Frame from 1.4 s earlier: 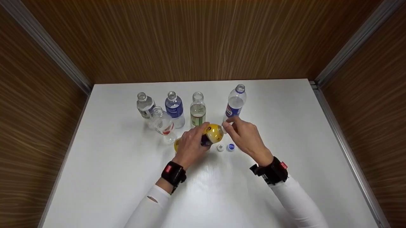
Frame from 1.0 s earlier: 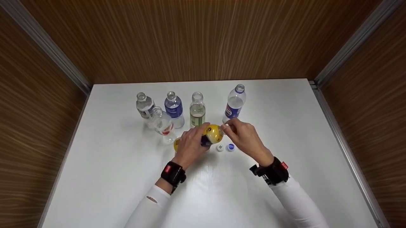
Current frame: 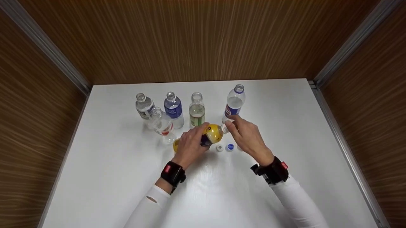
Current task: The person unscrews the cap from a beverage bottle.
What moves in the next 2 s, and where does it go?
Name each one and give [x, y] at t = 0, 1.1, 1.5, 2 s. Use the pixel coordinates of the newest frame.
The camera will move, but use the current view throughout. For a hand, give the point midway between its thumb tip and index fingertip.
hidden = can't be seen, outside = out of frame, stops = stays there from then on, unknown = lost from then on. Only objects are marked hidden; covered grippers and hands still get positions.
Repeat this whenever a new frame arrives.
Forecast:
right hand: [229, 119] [226, 129] [228, 119] [227, 128]

